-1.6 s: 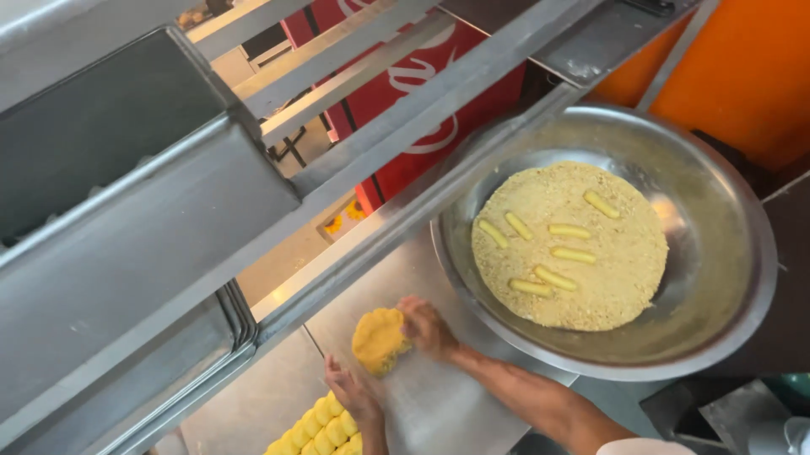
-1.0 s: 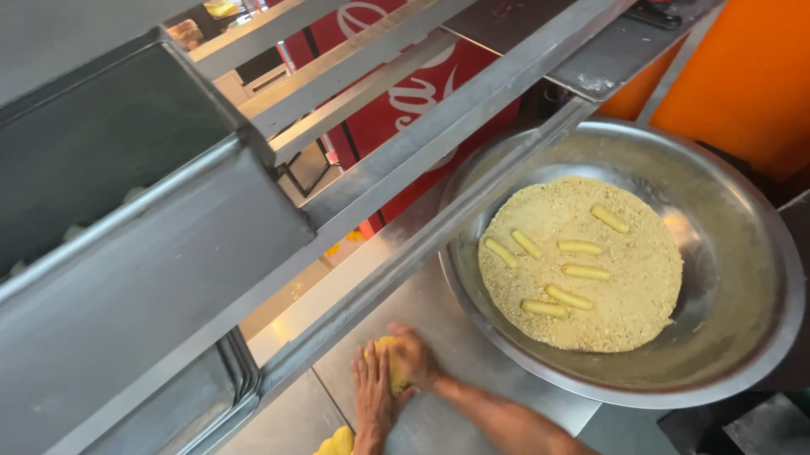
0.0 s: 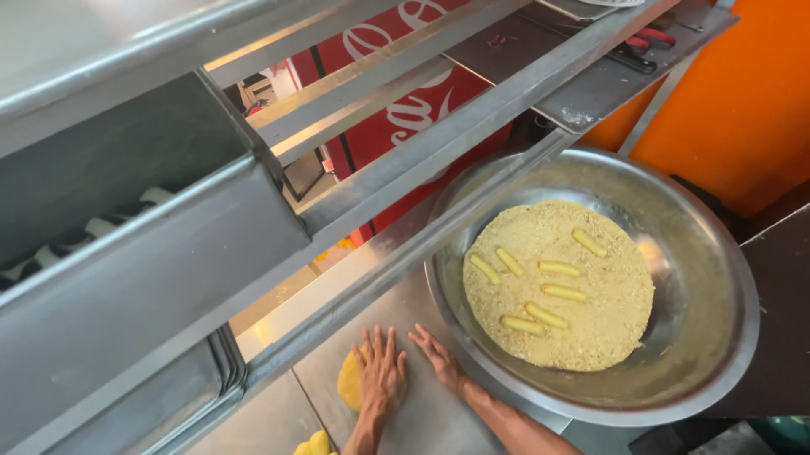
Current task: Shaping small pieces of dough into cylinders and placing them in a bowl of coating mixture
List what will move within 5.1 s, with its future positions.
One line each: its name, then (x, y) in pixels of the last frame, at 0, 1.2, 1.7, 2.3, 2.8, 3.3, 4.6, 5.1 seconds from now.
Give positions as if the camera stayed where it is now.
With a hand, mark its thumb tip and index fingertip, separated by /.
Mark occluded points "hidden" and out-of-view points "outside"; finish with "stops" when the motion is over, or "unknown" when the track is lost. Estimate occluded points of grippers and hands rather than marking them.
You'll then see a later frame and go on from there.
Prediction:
round mound of golden filling: (358, 379) (380, 366) (368, 383) (363, 381) (365, 377) (368, 383) stops
left hand: (402, 354)/(387, 329) (384, 366)/(364, 343) unknown
right hand: (428, 342)/(417, 328) (421, 344)/(411, 332) (352, 402)/(341, 372) (354, 435)/(336, 392) (350, 413)/(334, 376) (434, 433)/(439, 438) outside outside

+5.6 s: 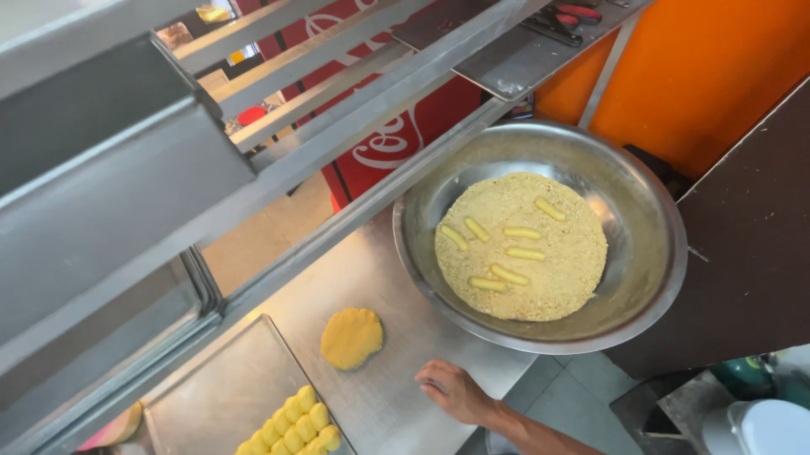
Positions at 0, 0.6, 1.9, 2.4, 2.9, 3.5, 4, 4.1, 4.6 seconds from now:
small pale yellow dough piece: hidden hidden hidden (439, 445) (456, 429) (387, 398) (370, 404) (380, 406) (382, 398)
left hand: (286, 450)/(302, 407) (252, 450)/(286, 413) (237, 452)/(271, 424) (411, 445)/(409, 415) (457, 438)/(452, 424) (382, 396)/(369, 390) (393, 442)/(380, 430) (393, 427)/(379, 415) (403, 436)/(395, 421)
right hand: (424, 388)/(419, 384) (433, 404)/(428, 400) (417, 420)/(414, 416) (454, 444)/(447, 433) (465, 436)/(456, 420) (379, 394)/(384, 388) (323, 401)/(326, 387) (331, 378)/(334, 382) (405, 426)/(392, 420)

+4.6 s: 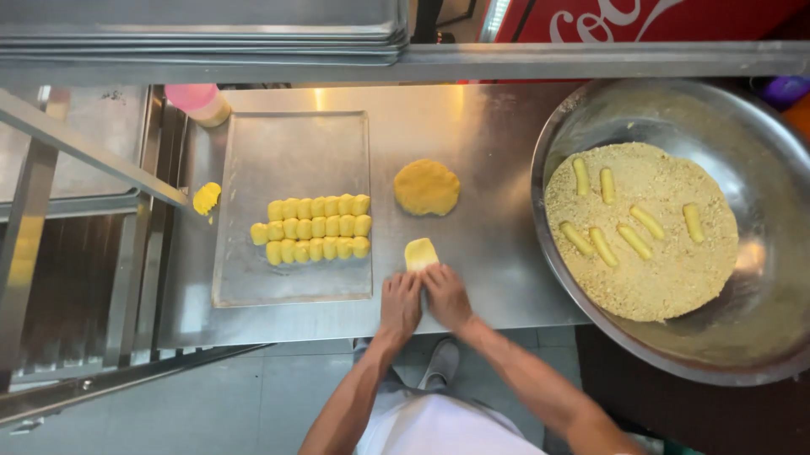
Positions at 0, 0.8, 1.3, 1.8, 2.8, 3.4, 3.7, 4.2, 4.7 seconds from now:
small pale yellow dough piece: (421, 257) (420, 274) (420, 274) (420, 274) (434, 276) (425, 276) (422, 262) (433, 276) (416, 277)
pinch of golden filling: hidden hidden (447, 216) (441, 241) hidden (422, 255) hidden hidden hidden
left hand: (419, 295)/(422, 281) (389, 301)/(394, 290) (400, 325)/(401, 312) (395, 281)/(394, 264) (431, 263)/(429, 264) (418, 263)/(417, 249) (423, 280)/(425, 265) (426, 272)/(424, 268) (387, 261)/(390, 247)
right hand: (428, 290)/(421, 278) (434, 213)/(433, 215) (443, 220)/(449, 207) (435, 250)/(439, 237) (454, 221)/(452, 222) (428, 258)/(418, 244) (432, 277)/(426, 269) (439, 268)/(435, 265) (387, 225)/(389, 217)

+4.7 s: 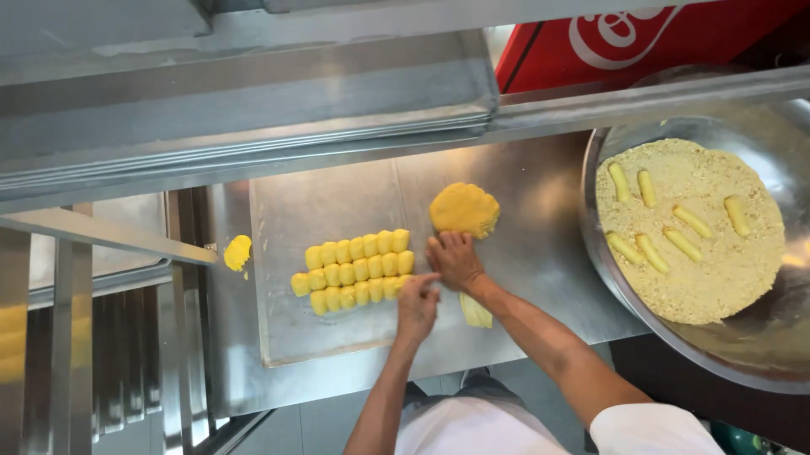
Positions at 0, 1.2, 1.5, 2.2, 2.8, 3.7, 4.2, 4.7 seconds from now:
small pale yellow dough piece: (473, 303) (470, 290) (469, 285) (461, 288) (469, 286) (468, 318) (496, 310) hidden
left hand: (438, 288)/(439, 274) (478, 294)/(472, 278) (482, 313)/(485, 309) (483, 351)/(482, 322) (472, 290)/(468, 272) (485, 345)/(484, 315) (526, 336)/(529, 321) (396, 330)/(382, 308)
right hand: (434, 252)/(434, 244) (483, 291)/(478, 275) (498, 313)/(494, 308) (515, 339)/(500, 318) (481, 288)/(476, 271) (501, 337)/(493, 316) (551, 331)/(545, 320) (507, 228)/(533, 202)

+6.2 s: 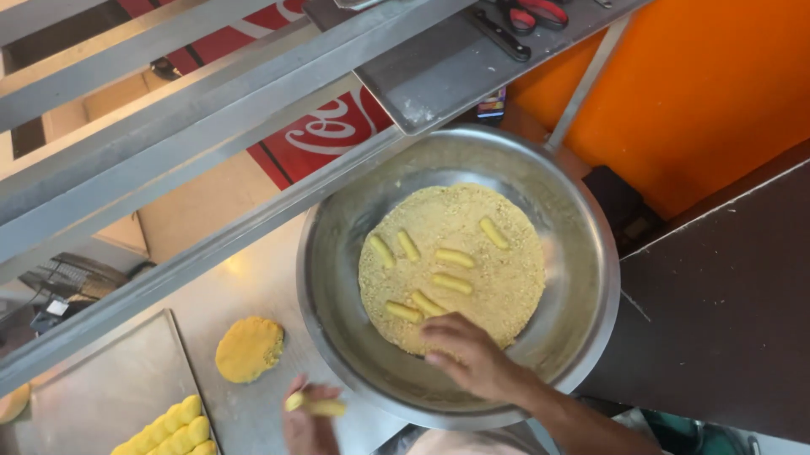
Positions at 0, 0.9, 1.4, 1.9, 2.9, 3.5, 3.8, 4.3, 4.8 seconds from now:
small pale yellow dough piece: (316, 406) (399, 281) (439, 221) stops
small pale yellow dough piece: outside outside outside outside outside (280, 438) (280, 434) (314, 419) (287, 420)
left hand: (305, 409)/(302, 380) (456, 244)/(466, 207) outside outside outside/(191, 448) (279, 437)/(285, 421) (276, 435)/(285, 422) (308, 420)/(314, 408) (284, 417)/(273, 411)
right hand: (431, 356)/(420, 340) (532, 324)/(522, 305) (402, 365)/(397, 354) outside outside (281, 431)/(288, 430) (280, 430)/(288, 430) (312, 415)/(318, 411) (266, 395)/(279, 392)

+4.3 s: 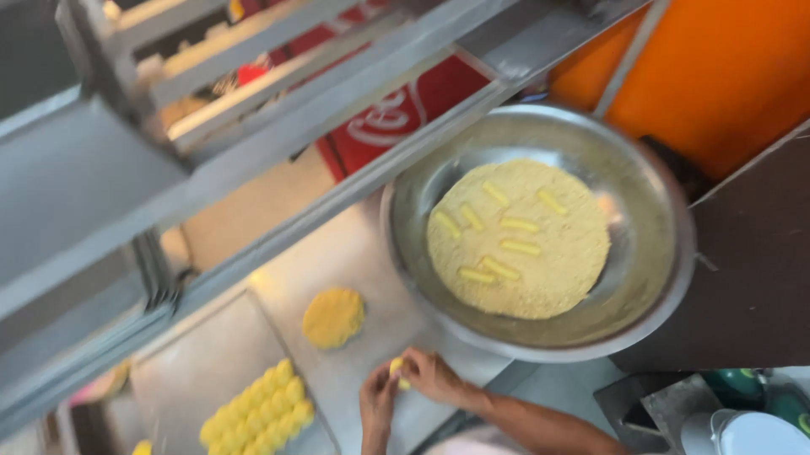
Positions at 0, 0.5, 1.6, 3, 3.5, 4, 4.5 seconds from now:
small pale yellow dough piece: (400, 373) (373, 376) (370, 380) (376, 389) stops
pinch of golden filling: hidden hidden hidden hidden (373, 334) (390, 358) (369, 373)
left hand: (395, 373)/(397, 364) (367, 376)/(356, 370) (382, 415)/(379, 398) (347, 453)/(348, 433) (353, 433)/(351, 417) (348, 414)/(348, 398) (356, 398)/(347, 384)
right hand: (399, 368)/(403, 366) (352, 353)/(363, 350) (386, 410)/(376, 401) (338, 336)/(335, 323) (371, 346)/(371, 334) (389, 373)/(388, 349) (371, 380)/(368, 368)

